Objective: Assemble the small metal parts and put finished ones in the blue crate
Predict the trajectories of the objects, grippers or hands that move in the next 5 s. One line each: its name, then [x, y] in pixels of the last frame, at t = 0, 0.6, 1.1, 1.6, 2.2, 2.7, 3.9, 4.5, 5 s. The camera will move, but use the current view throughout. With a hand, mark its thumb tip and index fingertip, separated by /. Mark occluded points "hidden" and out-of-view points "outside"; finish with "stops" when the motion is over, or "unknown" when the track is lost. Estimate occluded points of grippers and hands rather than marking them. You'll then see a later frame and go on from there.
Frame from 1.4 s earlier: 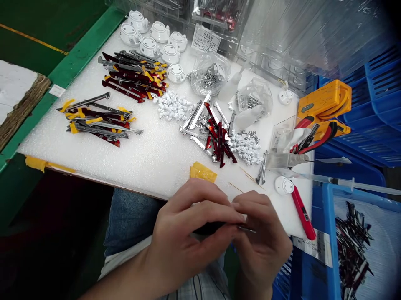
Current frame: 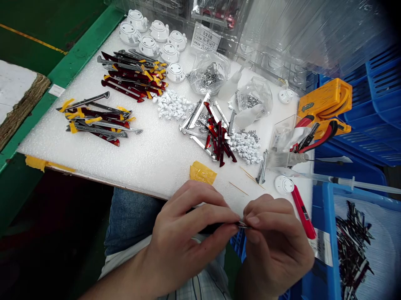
dark red and silver metal part: [229, 222] [213, 220] [189, 195] [189, 196] [190, 197] [191, 193] [190, 193] [189, 193] [194, 197]
wooden toothpick: [239, 188] [239, 188] [239, 188] [221, 179] [215, 174] [226, 176] [215, 192] [241, 183] [241, 181]
long thin metal needle: [322, 160] [322, 160] [322, 160] [322, 160] [322, 160] [322, 160] [322, 160] [322, 160] [335, 162]
left hand: [237, 217]/[240, 225] [210, 212]/[223, 227] [190, 191]/[199, 201] [190, 191]/[200, 203] [191, 192]/[200, 203] [191, 190]/[201, 199] [192, 190]/[201, 198] [190, 189]/[199, 198] [197, 195]/[207, 205]
right hand: [245, 218]/[243, 223] [254, 213]/[243, 216] [241, 186]/[238, 189] [219, 177]/[214, 184] [213, 171]/[207, 177] [223, 175]/[217, 179] [220, 189]/[214, 194] [242, 182]/[237, 185] [319, 157]/[326, 161]

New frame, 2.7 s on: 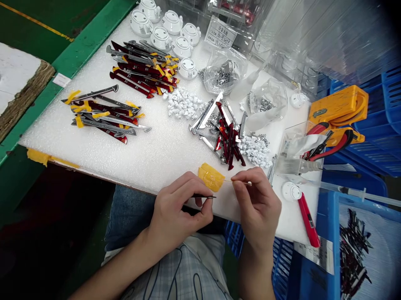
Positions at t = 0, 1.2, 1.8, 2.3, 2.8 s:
wooden toothpick: [237, 181] [225, 197] [250, 188] stops
long thin metal needle: [332, 168] [332, 168] [332, 168] [350, 172] [316, 214]
left hand: [200, 193]/[211, 203] [201, 193]/[211, 203] [199, 192]/[209, 202] [207, 199]/[218, 210] [207, 198]/[217, 207]
right hand: [233, 179]/[227, 183] [229, 194]/[223, 199] [251, 187]/[246, 190] [335, 167]/[340, 171] [368, 224]/[333, 220]

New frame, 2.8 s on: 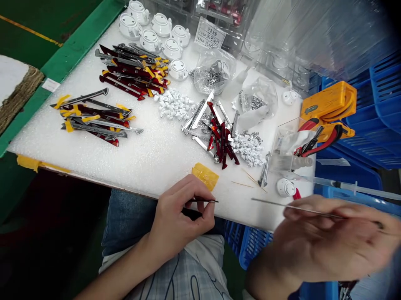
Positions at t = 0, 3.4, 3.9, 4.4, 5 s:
dark red and silver metal part: [200, 200] [199, 200] [198, 199] [207, 221] [223, 241]
long thin metal needle: [307, 210] [331, 164] stops
left hand: [200, 198]/[211, 207] [201, 199]/[210, 208] [200, 199]/[210, 207] [207, 214]/[218, 229] [229, 228]/[233, 249]

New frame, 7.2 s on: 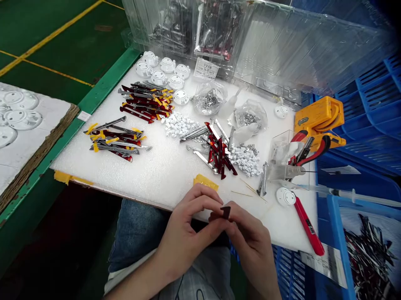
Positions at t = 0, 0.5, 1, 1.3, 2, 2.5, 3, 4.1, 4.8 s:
dark red and silver metal part: [226, 213] [226, 221] [229, 233] [246, 238] [239, 244] [234, 237] [235, 239] [228, 245] [217, 240]
left hand: [238, 217]/[227, 223] [238, 219]/[239, 224] [254, 233]/[240, 239] [238, 227]/[230, 239] [227, 233]/[226, 255] [227, 234]/[240, 237] [223, 227]/[233, 238] [222, 237]/[236, 253] [212, 229]/[226, 246]
right hand: [222, 220]/[208, 222] [220, 226]/[218, 228] [229, 233]/[227, 235] [248, 235]/[250, 238] [245, 237]/[244, 238] [234, 238]/[234, 239] [246, 248]/[251, 240] [231, 245]/[241, 246] [228, 234]/[229, 243]

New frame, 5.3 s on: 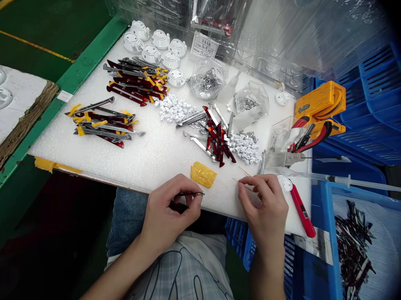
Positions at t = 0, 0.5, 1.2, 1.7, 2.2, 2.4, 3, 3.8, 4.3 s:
wooden toothpick: [241, 182] [216, 174] [217, 188] [212, 192] [212, 192] [213, 192] [246, 179] stops
long thin metal needle: [325, 158] [325, 158] [325, 158] [325, 158] [325, 158] [325, 158] [325, 158] [340, 159] [296, 190]
right hand: [243, 182]/[240, 185] [215, 173]/[209, 178] [220, 186]/[217, 192] [215, 191]/[211, 196] [215, 192]/[211, 196] [215, 191]/[212, 196] [246, 179]/[243, 180] [327, 147]/[318, 159] [343, 189]/[318, 197]

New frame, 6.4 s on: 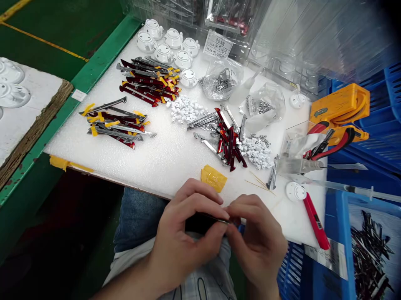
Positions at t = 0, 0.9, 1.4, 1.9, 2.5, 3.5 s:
dark red and silver metal part: hidden hidden hidden hidden [219, 114] [237, 218]
left hand: [218, 213]/[227, 228] [226, 219]/[236, 226] [201, 189]/[214, 199] [194, 159]/[201, 168] [213, 113]/[218, 124] [225, 217]/[233, 208]
right hand: [222, 216]/[220, 217] [218, 219]/[212, 225] unknown

